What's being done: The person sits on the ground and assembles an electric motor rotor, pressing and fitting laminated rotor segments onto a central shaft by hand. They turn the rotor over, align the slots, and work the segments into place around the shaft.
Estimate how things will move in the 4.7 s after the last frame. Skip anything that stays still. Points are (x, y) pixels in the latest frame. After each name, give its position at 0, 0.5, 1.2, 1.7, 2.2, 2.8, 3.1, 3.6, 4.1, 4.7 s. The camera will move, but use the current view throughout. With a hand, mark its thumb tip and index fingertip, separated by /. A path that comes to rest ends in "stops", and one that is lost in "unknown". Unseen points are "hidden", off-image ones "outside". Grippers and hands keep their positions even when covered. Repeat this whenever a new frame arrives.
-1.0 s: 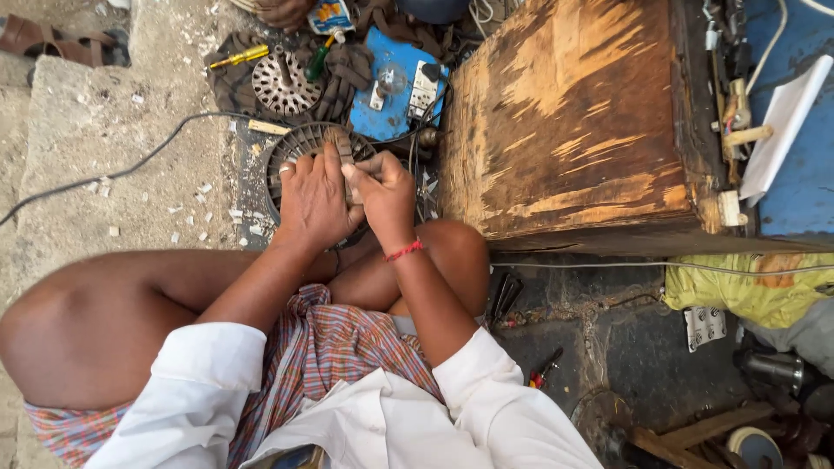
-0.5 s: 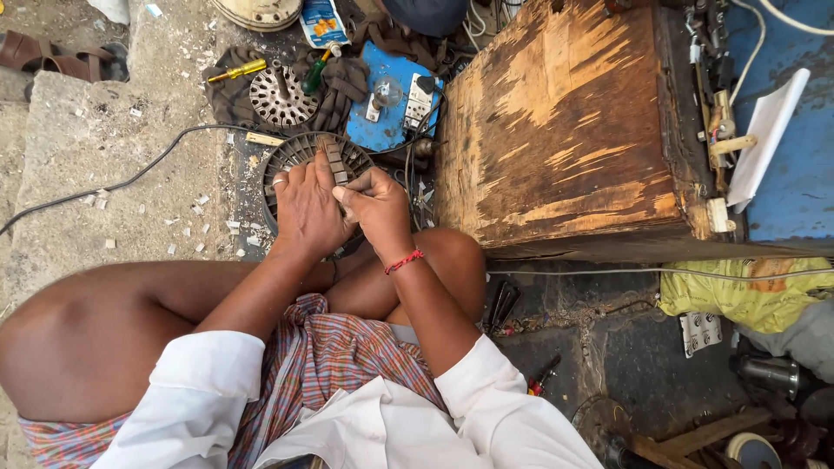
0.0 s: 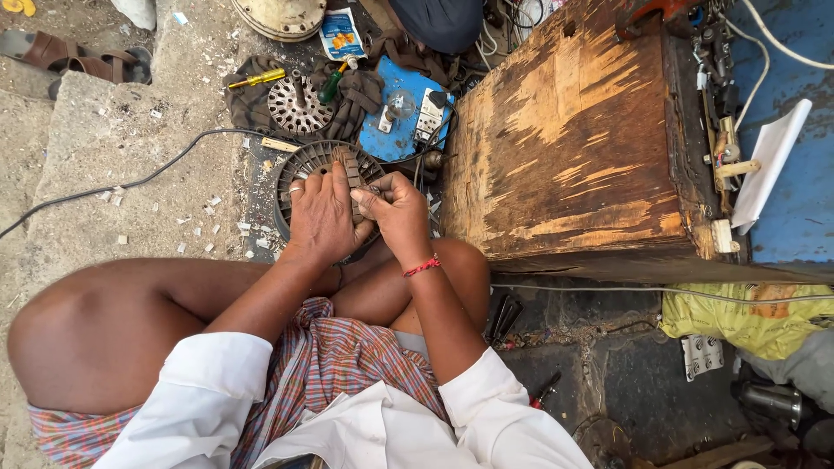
small piece of sandpaper: (362, 199) (364, 198) (366, 206) (360, 179) (359, 195) (360, 176) (359, 207) (358, 176) (352, 168) (357, 209)

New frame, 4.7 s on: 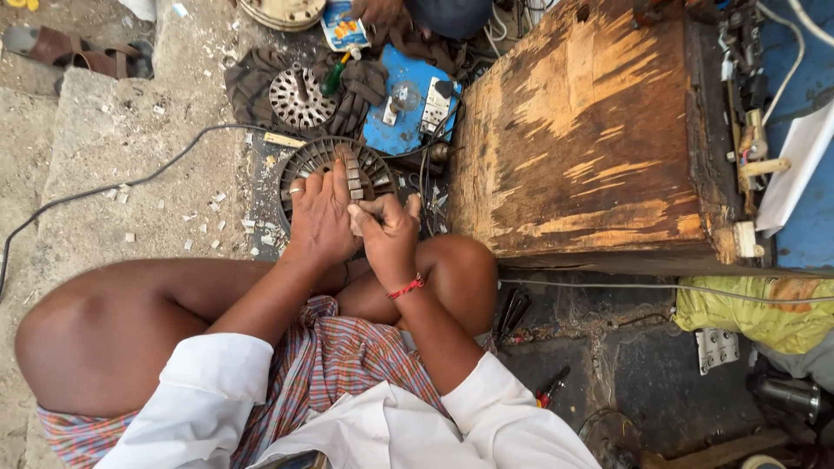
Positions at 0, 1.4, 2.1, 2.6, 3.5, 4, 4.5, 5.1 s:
small piece of sandpaper: (360, 211) (354, 162) (355, 196) (362, 168) (361, 211) (364, 179) (357, 171) (359, 206)
right hand: (350, 198)/(360, 204) (350, 172)/(357, 178) (348, 196)/(358, 202) (362, 163)/(370, 166) (357, 199)/(363, 202) (359, 181)/(365, 187) (356, 176)/(361, 181) (350, 195)/(357, 201)

